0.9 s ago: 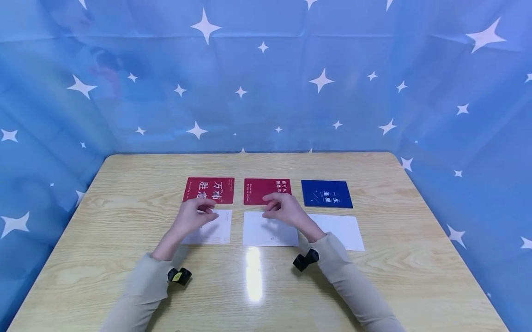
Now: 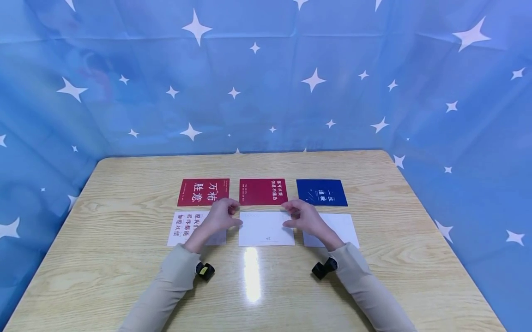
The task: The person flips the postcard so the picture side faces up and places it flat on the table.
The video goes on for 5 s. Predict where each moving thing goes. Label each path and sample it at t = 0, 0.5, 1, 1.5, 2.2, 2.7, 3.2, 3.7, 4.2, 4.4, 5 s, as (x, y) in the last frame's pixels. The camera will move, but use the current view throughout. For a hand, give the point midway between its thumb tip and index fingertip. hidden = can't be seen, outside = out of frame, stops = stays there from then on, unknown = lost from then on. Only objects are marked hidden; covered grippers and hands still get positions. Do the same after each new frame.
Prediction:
white postcard with four columns of gold text: (266, 229) (266, 229) (266, 228) (266, 228) (266, 227) (265, 221) (264, 217) (263, 213) (262, 216) (262, 215) (264, 220)

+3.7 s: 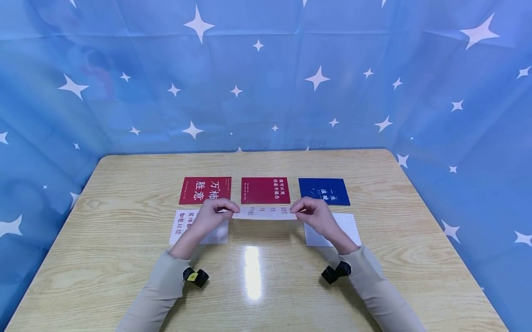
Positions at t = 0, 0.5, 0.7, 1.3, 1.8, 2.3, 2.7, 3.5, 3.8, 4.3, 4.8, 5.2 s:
white postcard with four columns of gold text: (265, 212) (264, 215) (264, 215) (266, 219) (268, 222) stops
left hand: (243, 212) (245, 212) (244, 211) (247, 213) (250, 217) (248, 224) (251, 224) (298, 213) (315, 217) stops
right hand: (300, 214) (297, 213) (297, 213) (299, 213) (300, 216) (298, 217) (297, 218) (333, 211) (347, 214) (352, 220) stops

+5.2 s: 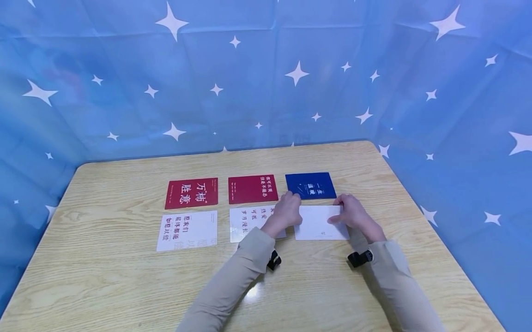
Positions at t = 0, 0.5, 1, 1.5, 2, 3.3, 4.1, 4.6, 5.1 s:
white postcard with alternating red and pale text: (320, 222) (322, 224) (323, 217) (325, 215) (325, 208) (325, 209) (325, 217) stops
left hand: (305, 215) (307, 213) (308, 210) (307, 209) (308, 206) (303, 204) (305, 215) (303, 218) (303, 221)
right hand: (339, 214) (347, 218) (354, 214) (357, 212) (362, 212) (360, 210) (355, 213) (354, 216) (351, 218)

